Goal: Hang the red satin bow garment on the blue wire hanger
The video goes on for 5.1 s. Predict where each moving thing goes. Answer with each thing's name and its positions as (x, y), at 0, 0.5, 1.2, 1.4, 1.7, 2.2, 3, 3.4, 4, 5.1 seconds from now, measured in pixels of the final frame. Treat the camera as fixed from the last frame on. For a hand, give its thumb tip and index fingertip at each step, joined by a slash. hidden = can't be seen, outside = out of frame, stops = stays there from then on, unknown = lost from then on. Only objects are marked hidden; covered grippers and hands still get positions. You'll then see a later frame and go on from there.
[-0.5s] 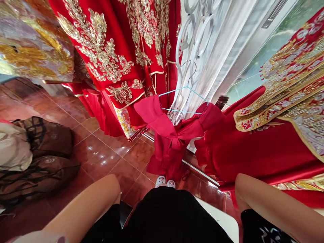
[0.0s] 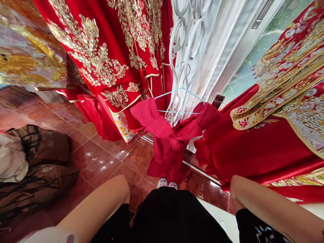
red satin bow garment: (173, 140) (172, 141) (175, 137) (172, 138) (168, 149) (170, 155) (172, 157) (171, 157) (173, 160) (166, 155)

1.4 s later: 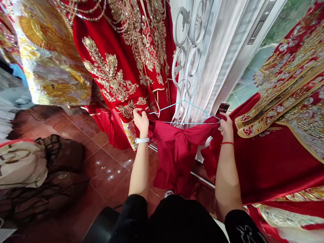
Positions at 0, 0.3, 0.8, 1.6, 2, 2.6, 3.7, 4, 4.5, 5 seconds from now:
red satin bow garment: (178, 146) (174, 158) (176, 164) (178, 166) (178, 167) (179, 170) (172, 164) (163, 162) (164, 162) (158, 161)
left hand: (142, 115)/(142, 111) (147, 134)/(147, 130) (153, 143)/(156, 139) (162, 154)/(161, 149) (157, 152)/(157, 154) (153, 158)/(157, 158) (150, 139)/(152, 133) (146, 128)/(145, 125) (150, 116)/(148, 116) (142, 110)/(141, 111)

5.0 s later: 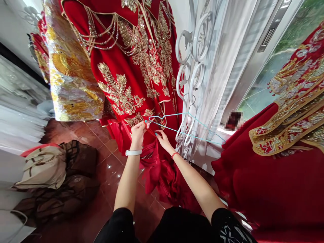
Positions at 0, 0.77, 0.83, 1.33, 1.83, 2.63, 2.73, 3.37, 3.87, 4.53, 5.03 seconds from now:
red satin bow garment: (165, 172) (174, 174) (174, 175) (172, 178) (177, 181) (176, 181) (178, 181) (191, 177) (196, 174) (189, 169) (187, 166)
blue wire hanger: (186, 125) (204, 123) (203, 124) (197, 121) (197, 123) (198, 125) (197, 125) (191, 128) (193, 129) (193, 126) (193, 124)
left hand: (148, 122)/(148, 122) (164, 127)/(164, 125) (163, 129)/(163, 127) (179, 133)/(179, 132) (179, 135)/(176, 136) (178, 137)/(176, 138) (177, 137)/(176, 137) (171, 135)/(169, 135) (172, 135)/(169, 136) (170, 131)/(170, 132) (164, 161)/(160, 154)
right hand: (155, 134)/(154, 132) (174, 130)/(168, 135) (175, 130)/(168, 135) (171, 135)/(170, 140) (173, 142)/(170, 146) (193, 185)/(200, 192) (198, 180)/(205, 188) (243, 154)/(240, 146) (240, 128)/(240, 126) (222, 129)/(220, 126) (232, 151)/(233, 143)

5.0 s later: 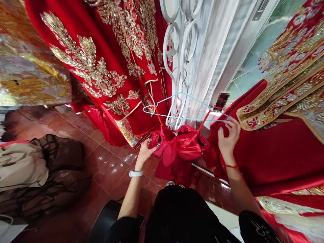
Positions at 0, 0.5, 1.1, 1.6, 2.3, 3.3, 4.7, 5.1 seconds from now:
red satin bow garment: (178, 148) (176, 150) (173, 155) (170, 152) (174, 150) (175, 148) (173, 143) (175, 142)
blue wire hanger: (183, 107) (183, 107) (182, 108) (182, 107) (182, 107) (180, 108) (175, 111) (178, 110)
left hand: (155, 146)/(151, 140) (143, 138)/(145, 134) (148, 123)/(134, 117) (142, 120)/(126, 112) (161, 115)/(155, 101) (142, 146)/(139, 141) (202, 121)/(197, 119) (204, 118)/(203, 119)
right hand: (220, 129)/(222, 122) (201, 141)/(200, 138) (157, 118)/(158, 114) (158, 115)/(156, 117) (162, 119)/(160, 121) (208, 153)/(204, 152) (221, 129)/(219, 129) (222, 125)/(223, 121)

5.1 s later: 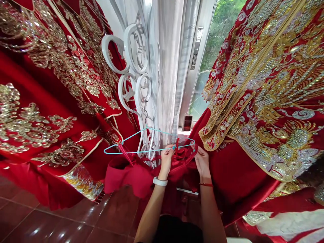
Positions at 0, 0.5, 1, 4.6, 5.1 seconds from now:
red satin bow garment: (151, 181) (151, 181) (149, 187) (141, 210) (141, 210)
right hand: (192, 150)/(192, 145) (183, 138)/(182, 136) (179, 145)/(178, 136) unknown

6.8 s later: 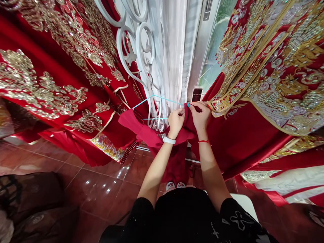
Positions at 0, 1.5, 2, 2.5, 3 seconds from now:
red satin bow garment: (166, 140) (165, 146) (165, 148) (165, 145) (166, 145)
blue wire hanger: (156, 109) (166, 109) stops

